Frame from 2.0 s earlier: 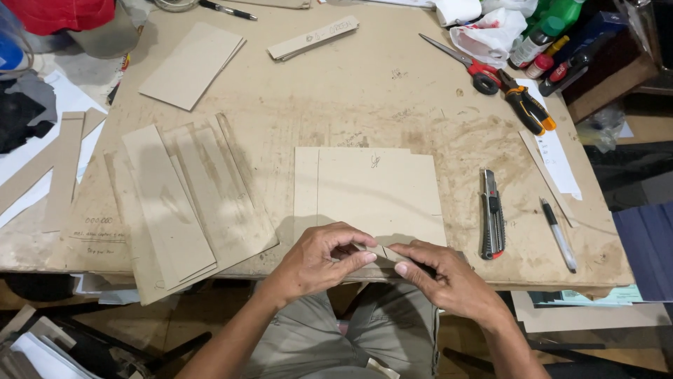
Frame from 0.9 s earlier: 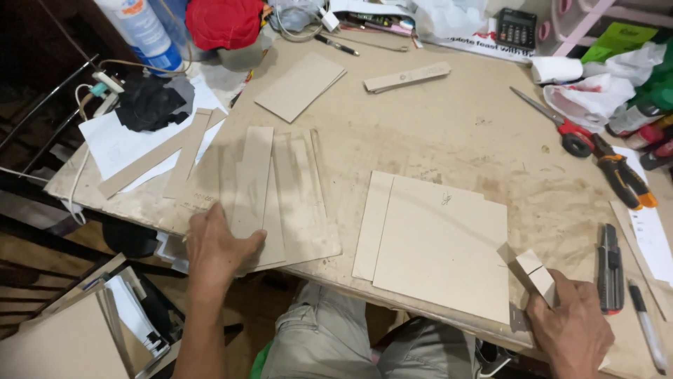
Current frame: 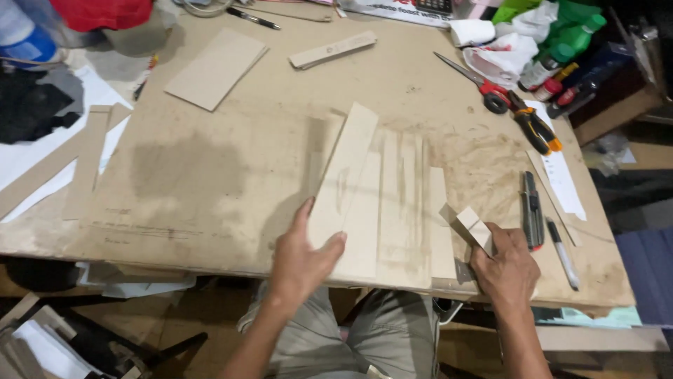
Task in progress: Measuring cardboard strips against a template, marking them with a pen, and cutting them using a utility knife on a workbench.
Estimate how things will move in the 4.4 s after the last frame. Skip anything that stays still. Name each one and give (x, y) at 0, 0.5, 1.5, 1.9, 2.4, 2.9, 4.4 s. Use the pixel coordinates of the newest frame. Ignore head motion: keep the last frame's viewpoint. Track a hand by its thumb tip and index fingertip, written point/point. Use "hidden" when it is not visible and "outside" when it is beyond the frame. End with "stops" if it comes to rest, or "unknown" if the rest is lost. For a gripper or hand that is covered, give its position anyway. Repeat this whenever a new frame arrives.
marked cardboard template strip: (480, 233) (487, 231) (435, 240) stops
long cardboard straightedge: (343, 177) (365, 182) (365, 196) (370, 201) (378, 203) (380, 198) (376, 195)
glass cutting plate: (379, 205) (396, 202) stops
wide cardboard sheet: (357, 219) (381, 209) (386, 205) stops
left hand: (341, 236)/(306, 203) (362, 221)/(340, 201) (348, 245)/(334, 220) (352, 262)/(348, 224) (373, 288)/(381, 252) (373, 282)/(381, 248) (376, 279)/(380, 248)
right hand: (479, 245)/(487, 224) (477, 244)/(490, 222) (412, 246)/(405, 230) stops

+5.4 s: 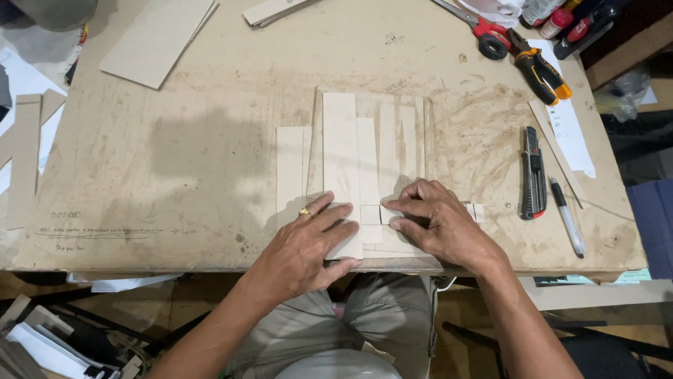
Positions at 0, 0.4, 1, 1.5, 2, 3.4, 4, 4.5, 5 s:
marked cardboard template strip: (421, 214) (420, 214) (420, 214) (435, 178) (413, 127) (413, 127) (413, 128) (435, 213) (426, 227)
left hand: (356, 262)/(358, 229) (355, 263)/(357, 230) (356, 255)/(358, 231) (347, 235)/(355, 188) (350, 234)/(362, 173) (349, 240)/(361, 176) (351, 245)/(357, 168) (348, 236)/(359, 167) (347, 239)/(358, 169)
right hand: (394, 224)/(382, 207) (393, 224)/(381, 206) (393, 224)/(380, 206) (409, 187)/(399, 171) (388, 137)/(381, 124) (388, 138)/(378, 123) (387, 139)/(379, 124) (408, 224)/(398, 211) (397, 239)/(388, 227)

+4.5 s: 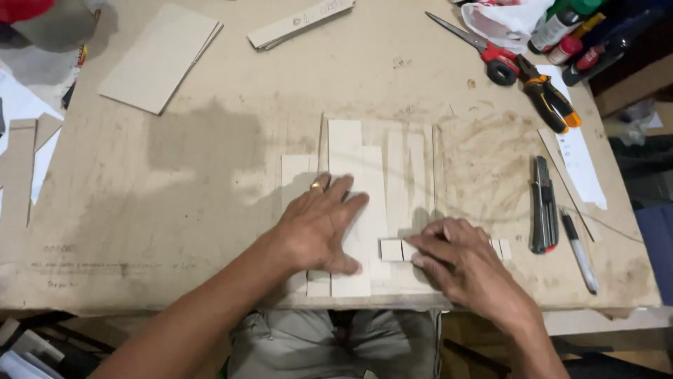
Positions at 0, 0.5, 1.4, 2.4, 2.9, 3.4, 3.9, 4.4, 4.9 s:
marked cardboard template strip: (444, 249) (434, 264) (434, 265) (434, 265) (434, 264) (433, 265) (433, 265) (433, 265) (449, 210)
right hand: (415, 260)/(404, 246) (404, 276)/(395, 262) (406, 278)/(394, 261) (405, 277)/(393, 262) (405, 278)/(394, 262) (405, 278)/(395, 261) (404, 277)/(395, 262) (403, 276)/(394, 259) (422, 219)/(411, 202)

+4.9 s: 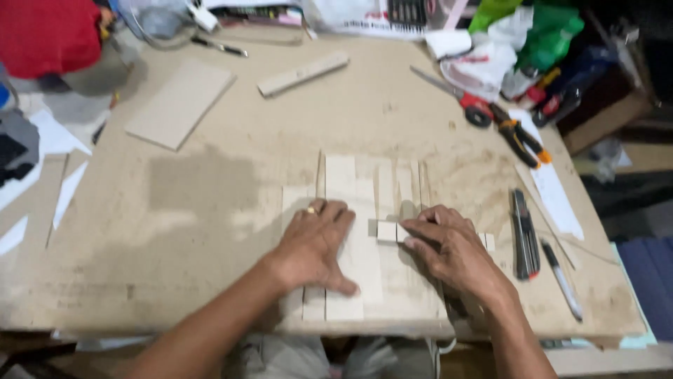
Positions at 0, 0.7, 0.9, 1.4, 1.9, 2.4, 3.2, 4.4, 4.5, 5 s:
marked cardboard template strip: (434, 237) (407, 189) (407, 189) (408, 189) (407, 188) (408, 189) (407, 189) (430, 182) stops
black and red utility knife: (524, 235) (524, 235) (524, 235) (524, 235) (524, 235) (524, 235) (524, 235) (529, 233) (530, 239) (402, 253)
right hand: (409, 245)/(400, 230) (385, 198)/(377, 186) (385, 199)/(376, 187) (386, 199)/(375, 185) (384, 200)/(375, 184) (385, 200)/(375, 185) (385, 199)/(375, 185) (518, 240)/(526, 229) (514, 247)/(513, 260) (400, 270)/(408, 237)

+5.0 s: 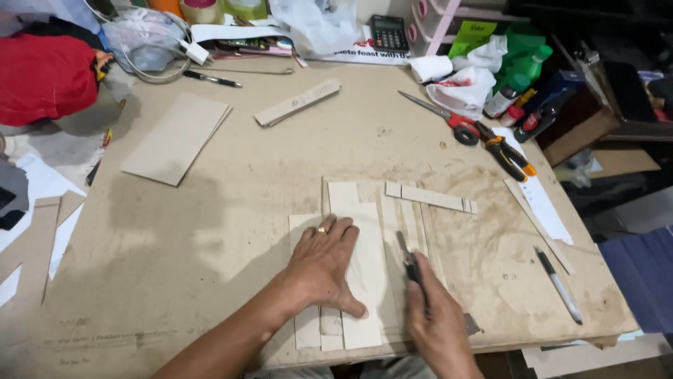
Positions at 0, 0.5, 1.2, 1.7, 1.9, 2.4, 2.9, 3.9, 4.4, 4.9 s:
black and red utility knife: (412, 270) (369, 229) (360, 231) (384, 344) (389, 363) (418, 339) (372, 229) (364, 226) (360, 222) (378, 311)
right hand: (412, 287)/(415, 253) (375, 241)/(376, 212) (371, 249)/(369, 221) outside/(391, 330) outside/(397, 351) (426, 360)/(419, 323) (376, 244)/(377, 213) (372, 240)/(373, 212) (366, 233)/(368, 210) (384, 342)/(385, 299)

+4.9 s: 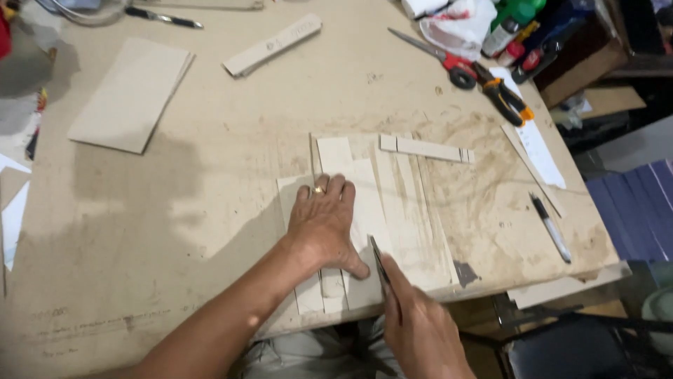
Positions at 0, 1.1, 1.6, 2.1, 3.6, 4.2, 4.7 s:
black and red utility knife: (382, 271) (377, 203) (363, 184) (366, 196) (372, 191) (365, 185) (394, 307)
right hand: (387, 298)/(385, 256) (382, 220)/(381, 188) (369, 200)/(369, 167) (374, 212)/(366, 187) (378, 209)/(376, 176) (368, 197)/(365, 172) (401, 337)/(396, 291)

